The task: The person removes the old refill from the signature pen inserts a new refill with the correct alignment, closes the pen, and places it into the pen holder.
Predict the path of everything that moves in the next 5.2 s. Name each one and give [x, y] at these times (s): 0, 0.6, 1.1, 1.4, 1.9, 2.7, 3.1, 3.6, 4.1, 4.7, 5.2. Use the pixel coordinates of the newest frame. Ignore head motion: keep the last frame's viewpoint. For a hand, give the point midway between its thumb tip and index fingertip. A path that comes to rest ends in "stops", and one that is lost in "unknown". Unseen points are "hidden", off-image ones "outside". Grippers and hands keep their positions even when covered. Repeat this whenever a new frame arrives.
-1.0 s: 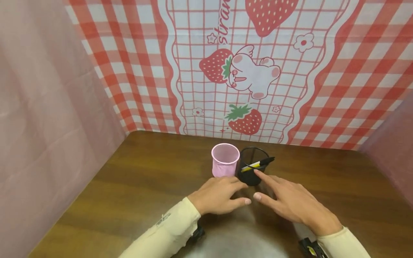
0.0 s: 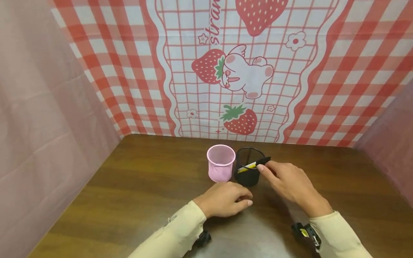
yellow pen barrel: [246, 168] [246, 168] [246, 167] [247, 168] [251, 170] [254, 166] [257, 163] [260, 162] [262, 161] [251, 172] [239, 178]
black pen front section: [263, 161] [262, 162] [263, 160] [263, 160] [266, 161] [270, 157] [273, 156] [277, 155] [278, 156] [267, 164] [254, 170]
left hand: [255, 199] [253, 198] [249, 196] [246, 194] [249, 197] [246, 196] [242, 187] [243, 181] [243, 178] [246, 175] [246, 174]
right hand: [265, 170] [270, 165] [269, 161] [268, 162] [270, 162] [275, 157] [278, 155] [283, 154] [284, 155] [273, 161] [259, 167]

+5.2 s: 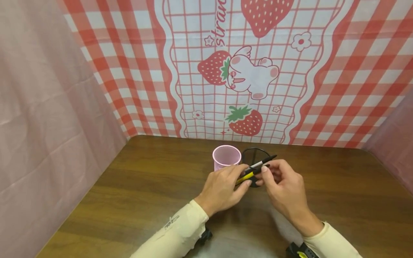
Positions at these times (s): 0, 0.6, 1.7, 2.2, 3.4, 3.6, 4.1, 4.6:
yellow pen barrel: [245, 178] [243, 178] [245, 186] [247, 189] [244, 186] stops
black pen front section: [260, 170] [257, 172] [253, 186] [254, 189] [259, 185] stops
left hand: [252, 174] [250, 179] [252, 186] [252, 189] stops
right hand: [266, 167] [265, 169] [258, 189] [259, 192] [254, 187] [256, 189] [254, 186] [259, 181]

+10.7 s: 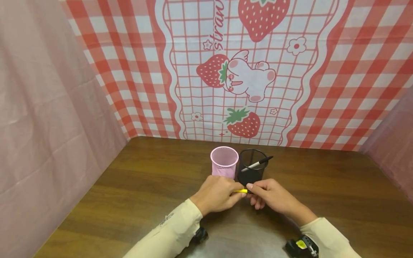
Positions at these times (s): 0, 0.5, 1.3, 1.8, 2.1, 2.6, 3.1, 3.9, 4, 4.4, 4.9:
left hand: [247, 193] [243, 192] [243, 191] [246, 191] [244, 189] [244, 188] [243, 189] stops
right hand: [251, 192] [250, 190] [250, 192] [250, 192] [251, 192] [254, 192] [257, 190] [264, 186] stops

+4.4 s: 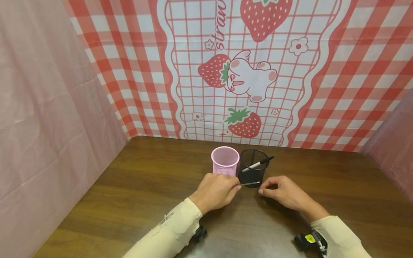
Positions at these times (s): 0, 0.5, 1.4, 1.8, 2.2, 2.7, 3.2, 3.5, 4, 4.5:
clear pen refill: [247, 184] [248, 184] [248, 186] [248, 186] [250, 184] [251, 185] [243, 195] [235, 199] [229, 203] [230, 214]
right hand: [263, 190] [263, 189] [261, 186] [263, 185] [268, 182] [269, 183] [261, 191] [252, 194] [246, 196] [247, 190]

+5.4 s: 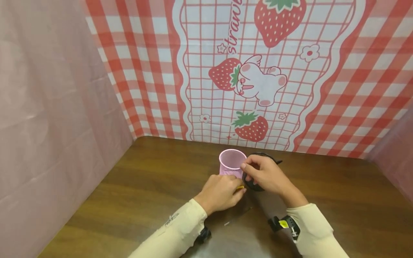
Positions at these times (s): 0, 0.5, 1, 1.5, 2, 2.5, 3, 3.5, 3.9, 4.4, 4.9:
yellow pen barrel: [239, 188] [240, 190] [245, 194] [246, 199] [248, 198] [247, 198] [246, 198] [246, 196] [245, 195] [241, 191] [239, 192]
black ink pen refill: hidden hidden hidden hidden hidden hidden [237, 173] [243, 173] [248, 173] [254, 173] [261, 182]
pink mesh pen holder: [232, 165] [232, 165] [234, 169] [236, 172] stops
left hand: [245, 189] [247, 190] [248, 195] [252, 200] [253, 199] [252, 200] [253, 200] [252, 200] [250, 197] [247, 194] [247, 192]
right hand: [245, 168] [238, 170] [241, 176] [244, 182] [240, 181] [243, 180] [246, 178] [252, 175] [257, 173] [269, 171] [277, 176]

